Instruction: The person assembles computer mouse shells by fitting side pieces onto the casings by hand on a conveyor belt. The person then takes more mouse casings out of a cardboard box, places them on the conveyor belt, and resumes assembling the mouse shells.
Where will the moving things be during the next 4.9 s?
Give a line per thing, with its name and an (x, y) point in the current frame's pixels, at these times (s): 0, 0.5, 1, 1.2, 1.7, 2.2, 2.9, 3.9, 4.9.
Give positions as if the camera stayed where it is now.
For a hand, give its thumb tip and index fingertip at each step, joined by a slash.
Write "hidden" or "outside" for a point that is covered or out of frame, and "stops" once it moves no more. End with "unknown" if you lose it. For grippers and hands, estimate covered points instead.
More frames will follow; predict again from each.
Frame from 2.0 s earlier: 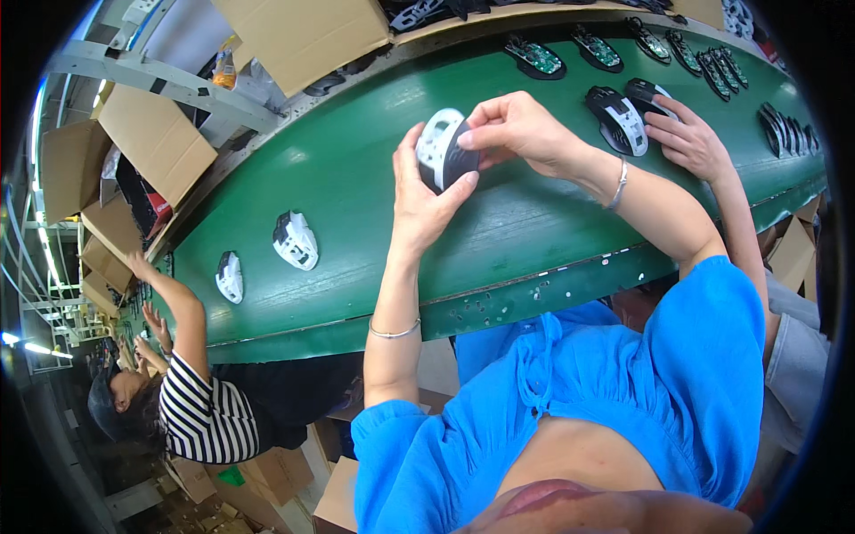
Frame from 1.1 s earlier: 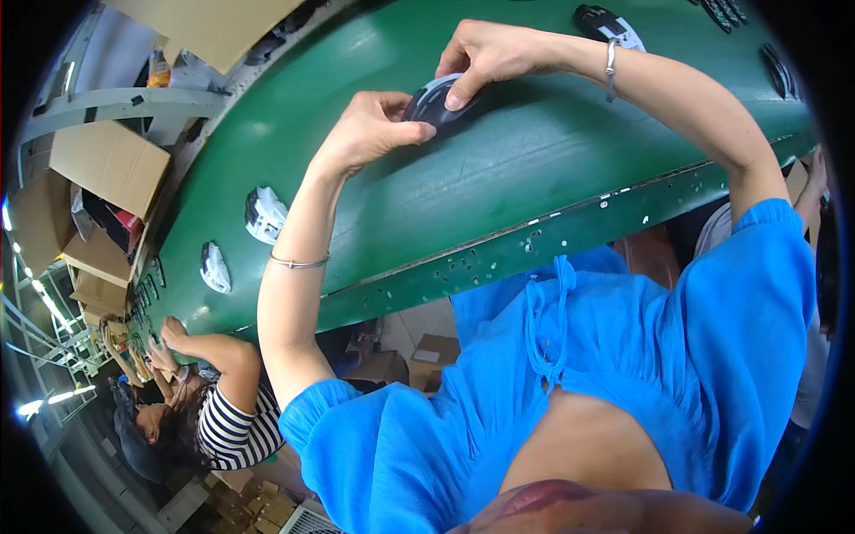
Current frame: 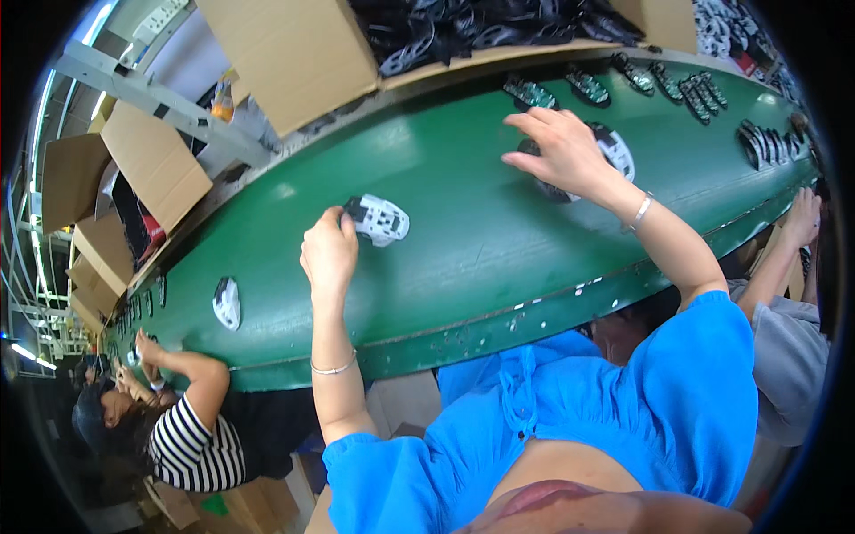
white and black mouse casing: (377, 219) (372, 223) (363, 193) (367, 194) (375, 206) (355, 208) (370, 190) (401, 192) (489, 210)
black mouse side piece: hidden hidden (416, 73) (425, 119) (377, 181) (366, 203) (387, 191) (411, 199) (493, 218)
left hand: (344, 217)/(331, 207) (377, 245)/(371, 196) (378, 183)/(379, 173) (374, 175)/(393, 166) (370, 174)/(395, 167) (353, 180)/(380, 165) (416, 188)/(379, 156) (437, 206)/(412, 165) (456, 234)/(448, 197)
right hand: (511, 155)/(513, 120) (423, 33)/(440, 37) (429, 41)/(432, 50) (434, 85)/(432, 91) (405, 157)/(399, 149) (394, 172)/(410, 168) (419, 172)/(420, 166) (437, 164)/(435, 171) (492, 217)/(478, 192)

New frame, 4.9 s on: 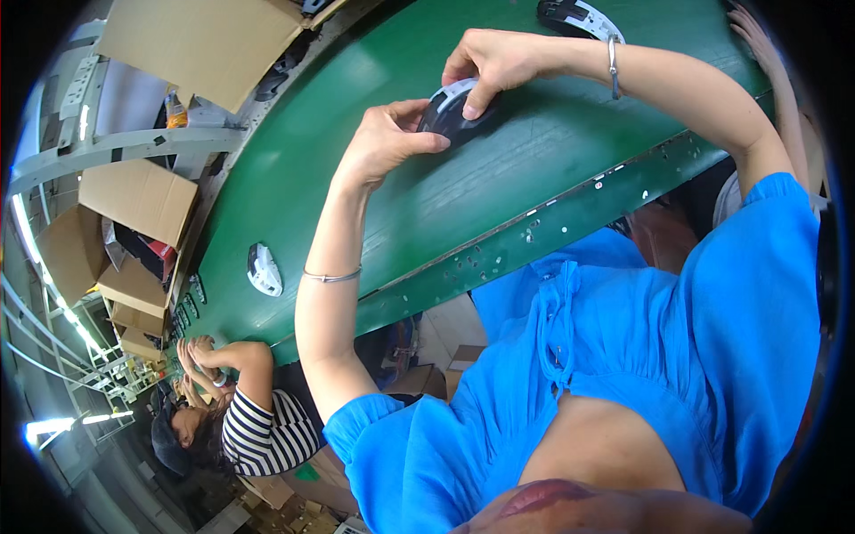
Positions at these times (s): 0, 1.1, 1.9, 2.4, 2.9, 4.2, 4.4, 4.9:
white and black mouse casing: (456, 111) (491, 53) (491, 53) (491, 53) (491, 53) hidden hidden hidden
black mouse side piece: (462, 119) (491, 65) (491, 65) (491, 65) (491, 65) hidden hidden hidden
white and black mouse casing: (265, 270) (345, 164) (335, 108) (374, 115) (378, 121) (432, 114) (431, 111) (423, 113)
black mouse side piece: hidden hidden (429, 97) (467, 107) (467, 76) (438, 117) stops
left hand: (443, 147)/(428, 109) (326, 177)/(315, 184) (348, 123)/(332, 110) (358, 120)/(368, 105) (352, 123)/(374, 104) (444, 113)/(417, 97) (422, 118)/(425, 95) (451, 118)/(409, 99)
right hand: (478, 117)/(457, 95) (398, 14)/outside (475, 75)/(473, 68) (476, 91)/(468, 74) (499, 85)/(496, 72) (463, 117)/(472, 112) (465, 117)/(474, 111) (465, 128)/(475, 121)

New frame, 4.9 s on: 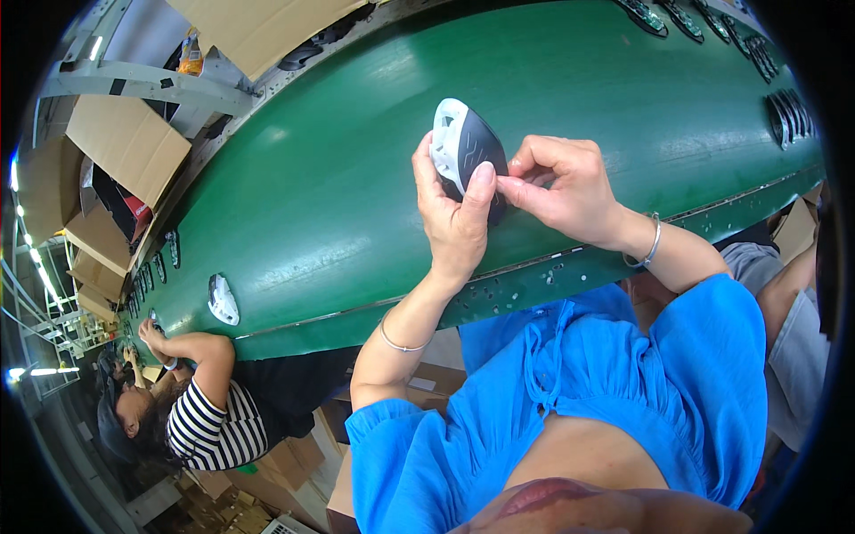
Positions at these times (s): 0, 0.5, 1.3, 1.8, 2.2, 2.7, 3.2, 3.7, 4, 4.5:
white and black mouse casing: (462, 154) (497, 161) (502, 166) (504, 172) (578, 85) (609, 102) (609, 102) hidden hidden hidden
black mouse side piece: (481, 158) (519, 178) (507, 176) (508, 181) (571, 97) (609, 134) hidden hidden hidden hidden
left hand: (491, 167)/(444, 129) (512, 201)/(463, 133) (490, 213)/(471, 169) (478, 206)/(467, 156) (333, 263)/(305, 240) (311, 283)/(303, 283) (314, 292)/(305, 289) (328, 285)/(315, 288) (445, 463)/(434, 460) (489, 500)/(491, 501)
right hand: (503, 182)/(514, 177) (521, 186)/(517, 168) (517, 182)/(490, 147) (513, 184)/(495, 152) (575, 103)/(603, 56) (461, 170)/(504, 156) (216, 275)/(262, 335) (274, 429)/(298, 415) (366, 532)/(363, 519) (444, 507)/(436, 508)

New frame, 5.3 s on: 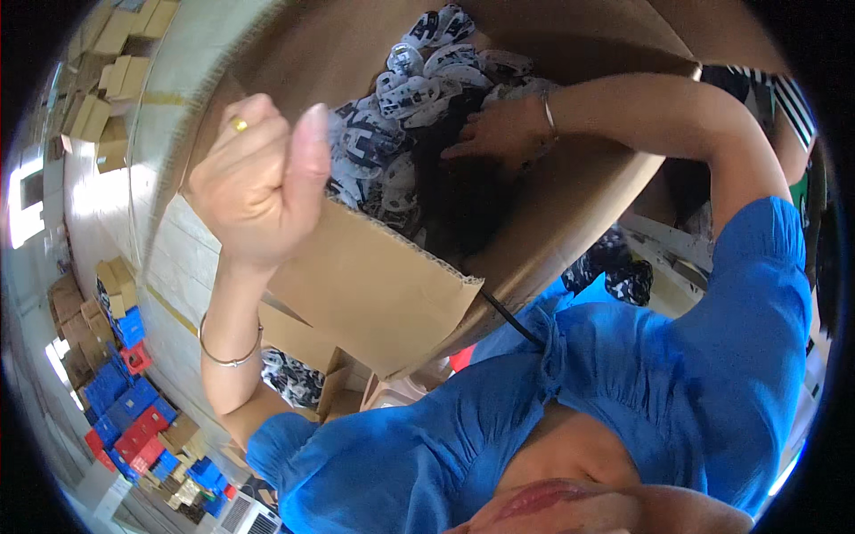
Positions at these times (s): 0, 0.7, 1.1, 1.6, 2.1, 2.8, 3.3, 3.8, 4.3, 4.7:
large cardboard box with flaps: (427, 187) (382, 210) (406, 225) (429, 168) stops
black bag with strap: (461, 180) (460, 169) (515, 142) (521, 119) (493, 185) stops
left hand: (335, 128)/(303, 179) (131, 408)/(168, 404) (261, 309)/(258, 305) (416, 116)/(411, 108) (327, 149)/(310, 172) (336, 157)/(322, 189) (330, 144)/(325, 167) (341, 142)/(344, 153) (335, 139)/(346, 137) (344, 132)/(358, 120)
right hand: (513, 176)/(449, 157) (489, 211)/(464, 199) (566, 132)/(552, 121) (507, 156)/(518, 142) (383, 87)/(380, 81) (370, 105)/(367, 91) (351, 109)/(347, 89) (360, 122)/(353, 94) (361, 134)/(353, 96) (369, 144)/(378, 93)

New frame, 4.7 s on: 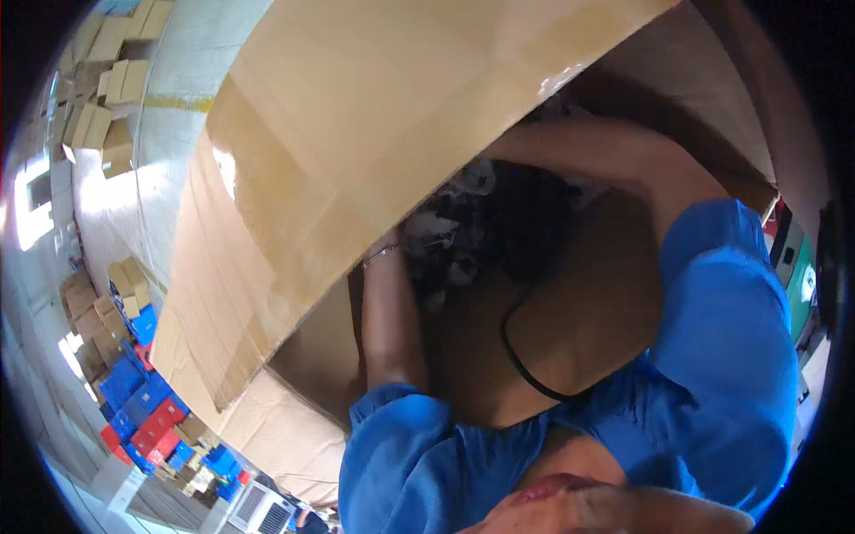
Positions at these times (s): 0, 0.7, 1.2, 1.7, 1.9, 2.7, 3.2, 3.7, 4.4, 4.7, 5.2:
bunch of white mouse casings: hidden (376, 165) (342, 144) (353, 136) (355, 175) (779, 279) stops
white and black mouse casing: hidden hidden (795, 288) (795, 288) (795, 288) (760, 293) (747, 295) (725, 334) stops
left hand: (355, 145)/(370, 128) (332, 152)/(361, 134) (319, 129)/(372, 98) (356, 121)/(435, 95) (361, 133)/(455, 132) (794, 264)/(788, 279) unknown
right hand: (384, 160)/(391, 98) (310, 152)/(346, 77) (304, 174)/(348, 73) (317, 252)/(380, 54) (318, 369)/(379, 86) (788, 296)/(796, 288) (757, 320)/(758, 322) (738, 292)/(757, 276) (469, 78)/(470, 68) (517, 113)/(514, 101) (401, 105)/(410, 92)

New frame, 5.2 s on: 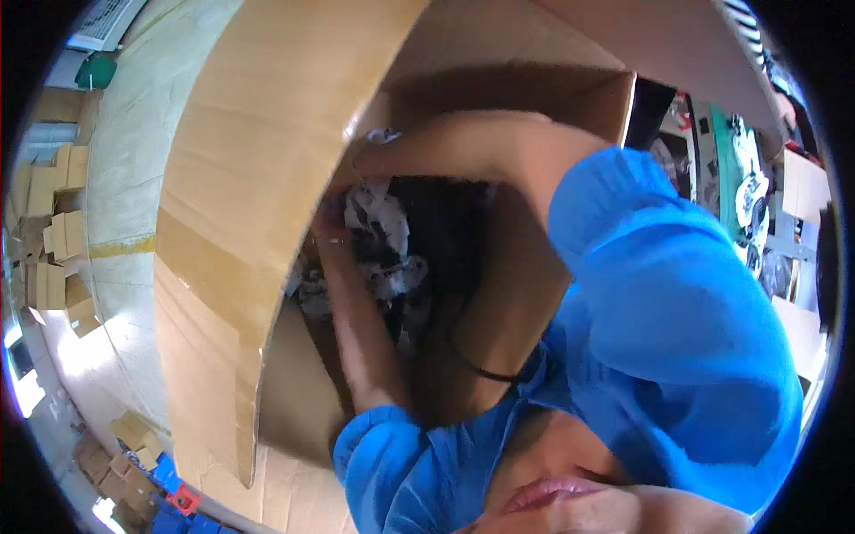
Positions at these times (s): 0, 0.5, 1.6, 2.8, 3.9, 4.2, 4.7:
bunch of white mouse casings: (361, 207) (345, 171) (782, 209) (750, 264) stops
white and black mouse casing: (718, 249) (718, 249) (718, 249) (681, 297) (662, 312) (658, 326) (651, 343)
black mouse side piece: hidden hidden hidden hidden (709, 419) (700, 413) (684, 417)
left hand: (317, 181)/(322, 171) (274, 207)/(303, 189) unknown
right hand: (326, 197)/(330, 180) (351, 257)/(383, 252) (811, 241)/(808, 215) (694, 351)/(708, 338) (708, 426)/(708, 421) (696, 423)/(695, 417) (685, 420)/(689, 418)

